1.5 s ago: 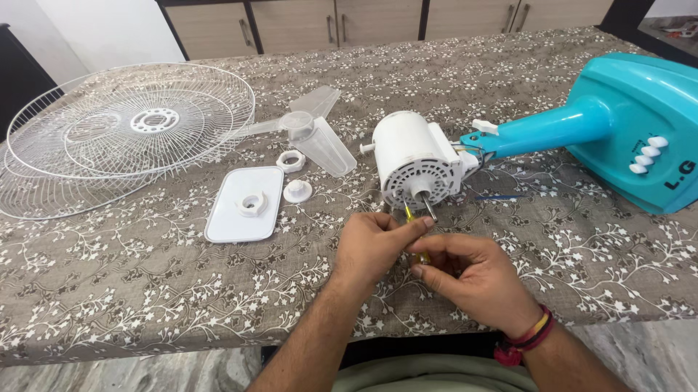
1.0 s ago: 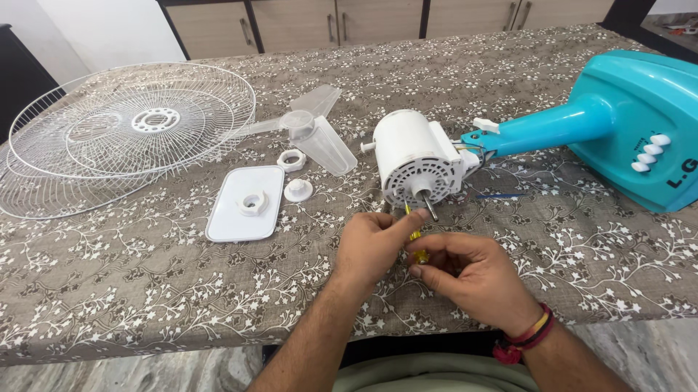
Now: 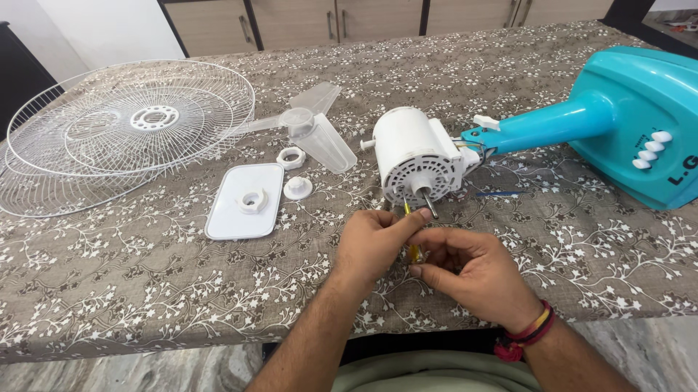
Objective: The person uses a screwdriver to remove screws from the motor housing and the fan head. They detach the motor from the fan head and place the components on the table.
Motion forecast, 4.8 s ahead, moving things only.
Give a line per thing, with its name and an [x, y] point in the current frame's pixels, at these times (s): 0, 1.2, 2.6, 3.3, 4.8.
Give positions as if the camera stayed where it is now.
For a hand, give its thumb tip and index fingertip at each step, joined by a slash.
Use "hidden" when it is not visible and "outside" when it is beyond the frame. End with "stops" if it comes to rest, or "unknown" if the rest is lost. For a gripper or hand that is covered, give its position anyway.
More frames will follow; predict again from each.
yellow-handled screwdriver: [412, 233] [415, 235] [411, 235] [421, 228] [506, 199]
left hand: [420, 219]/[406, 245] [418, 218]/[406, 245] [413, 217]/[412, 238] [404, 205]/[410, 234] [392, 189]/[381, 193]
right hand: [419, 272]/[410, 247] [416, 274]/[407, 255] [414, 279]/[404, 257] [425, 263]/[419, 251] [429, 208]/[440, 212]

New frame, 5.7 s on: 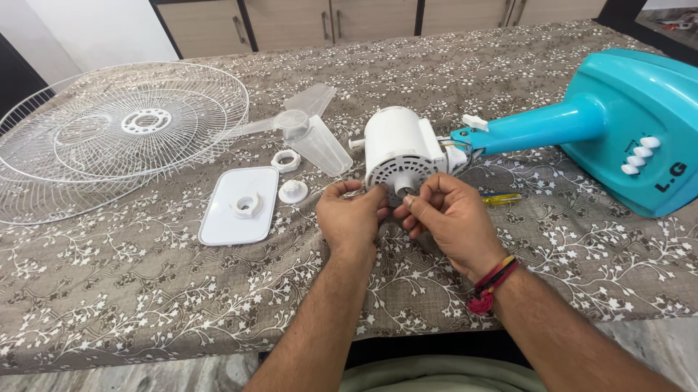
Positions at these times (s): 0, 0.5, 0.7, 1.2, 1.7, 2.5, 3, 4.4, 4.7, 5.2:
white fan motor housing: [400, 154] [402, 153] [403, 154] [403, 153] [403, 153] [404, 148] [408, 144] [410, 146] [403, 142] [389, 144]
turquoise fan base with neck: [603, 124] [603, 124] [603, 124] [603, 124] [603, 124] [603, 124] [603, 124] [603, 124] [617, 116] [610, 117]
left hand: [382, 187]/[359, 183] [375, 209]/[362, 198] [318, 195]/[313, 191] [244, 197]/[236, 194] [343, 202]/[331, 177] [406, 212]/[431, 157] [405, 186]/[439, 141] [385, 186]/[375, 166] [374, 177]/[367, 156] [359, 179]/[352, 155]
right hand: [410, 201]/[419, 207] [414, 208]/[424, 212] [414, 208]/[424, 212] [415, 207]/[425, 213] [415, 207]/[421, 205] [421, 200]/[418, 196] [429, 194]/[442, 194] [426, 200]/[424, 219] [408, 194]/[415, 207] [382, 200]/[380, 216]

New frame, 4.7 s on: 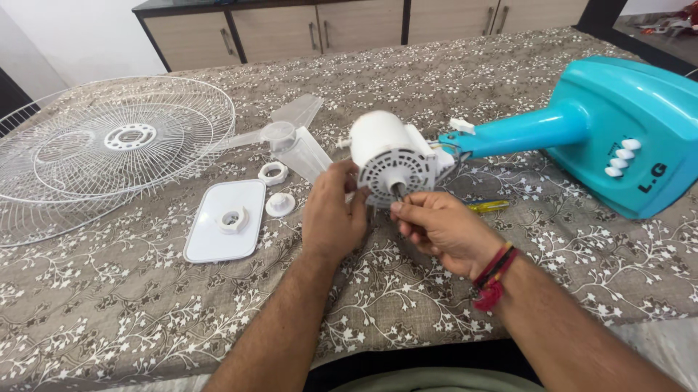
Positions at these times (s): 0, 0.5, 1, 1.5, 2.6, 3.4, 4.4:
white fan motor housing: [389, 156] [376, 158] [373, 156] [372, 157] [372, 156] [371, 156] [362, 158]
bundle of thin motor wires: hidden [436, 171] [436, 171] [436, 171] [451, 176] [431, 164] [428, 171]
left hand: [362, 190]/[355, 170] [347, 193]/[340, 169] [387, 199]/[382, 148] [378, 202]/[378, 151] [376, 200]/[377, 150] [376, 199]/[374, 147] [352, 187]/[329, 145]
right hand: [396, 206]/[403, 219] [371, 212]/[370, 228] [473, 168]/[461, 123] [502, 159]/[478, 127] [463, 187]/[447, 161] [439, 190]/[429, 171] [441, 191]/[435, 175]

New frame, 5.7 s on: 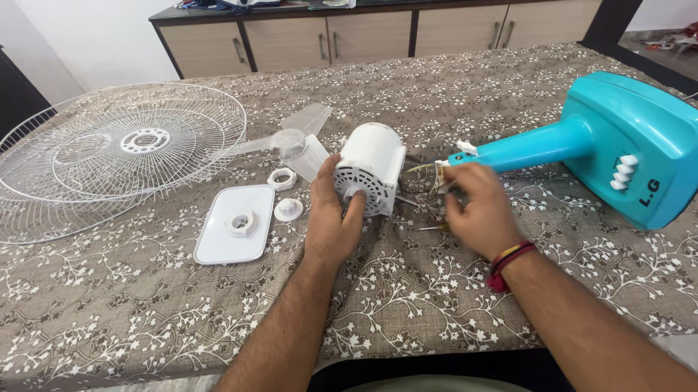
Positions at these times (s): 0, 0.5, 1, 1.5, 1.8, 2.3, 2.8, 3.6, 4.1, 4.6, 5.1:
bundle of thin motor wires: [434, 182] [434, 181] [440, 189] [441, 180] [442, 163] [443, 164] [431, 182] [422, 188] [424, 189] [420, 193] [419, 193]
left hand: [359, 193]/[333, 154] [356, 191]/[332, 156] [365, 199]/[347, 156] [356, 194]/[360, 158] [345, 193]/[340, 158] [344, 192]/[335, 157] [346, 192]/[339, 157] [410, 196]/[413, 174] [411, 196]/[414, 187] [409, 194]/[411, 194] [405, 193]/[408, 191]
right hand: [448, 196]/[440, 179] [457, 186]/[449, 179] [443, 197]/[440, 184] [446, 204]/[436, 198] [480, 170]/[478, 164] [492, 168]/[484, 162] [473, 200]/[455, 170] [433, 195]/[427, 185] [435, 197]/[433, 171] [436, 197]/[435, 180] [435, 197]/[436, 182]

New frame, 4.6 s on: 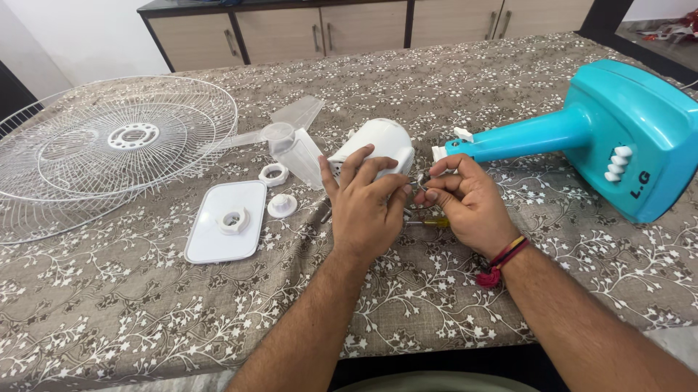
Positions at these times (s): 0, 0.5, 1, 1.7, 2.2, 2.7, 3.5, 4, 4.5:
bundle of thin motor wires: [417, 187] [416, 187] [414, 189] [415, 186] [417, 189] [414, 184] [430, 184] [448, 179] [440, 186]
right hand: [432, 192]/[432, 174] [431, 191]/[433, 176] [429, 193]/[429, 184] [430, 194]/[425, 183] [426, 192]/[419, 194] [430, 191]/[426, 201] [454, 161]/[448, 165] [437, 181]/[456, 143] [423, 182]/[462, 155]

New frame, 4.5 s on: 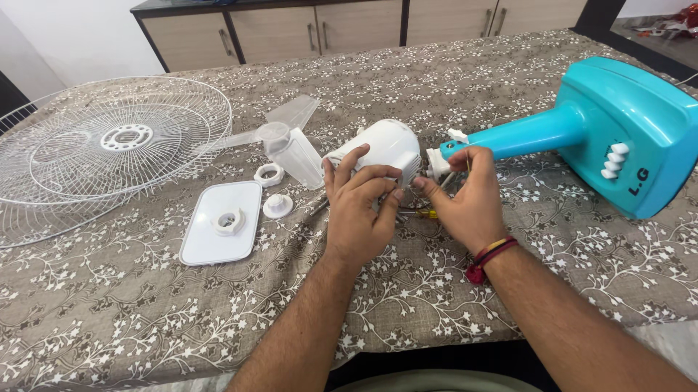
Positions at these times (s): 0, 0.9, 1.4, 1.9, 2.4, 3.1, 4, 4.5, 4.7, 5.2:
bundle of thin motor wires: [434, 185] [417, 189] [413, 191] [416, 194] [411, 194] [422, 185] [398, 204] [405, 182] [414, 177] [412, 189]
left hand: [399, 193]/[397, 193] [394, 195]/[397, 194] [397, 197]/[401, 194] [397, 199]/[399, 196] [394, 200]/[396, 200] [392, 195]/[403, 181] [364, 195]/[382, 164] stops
right hand: [417, 181]/[456, 153] [428, 184]/[424, 174] [415, 194]/[420, 183] [426, 183]/[429, 182] [413, 194]/[416, 189] [456, 185]/[445, 145] [403, 219]/[385, 193] [419, 190]/[415, 180] [434, 175]/[434, 167] [428, 197]/[417, 177]

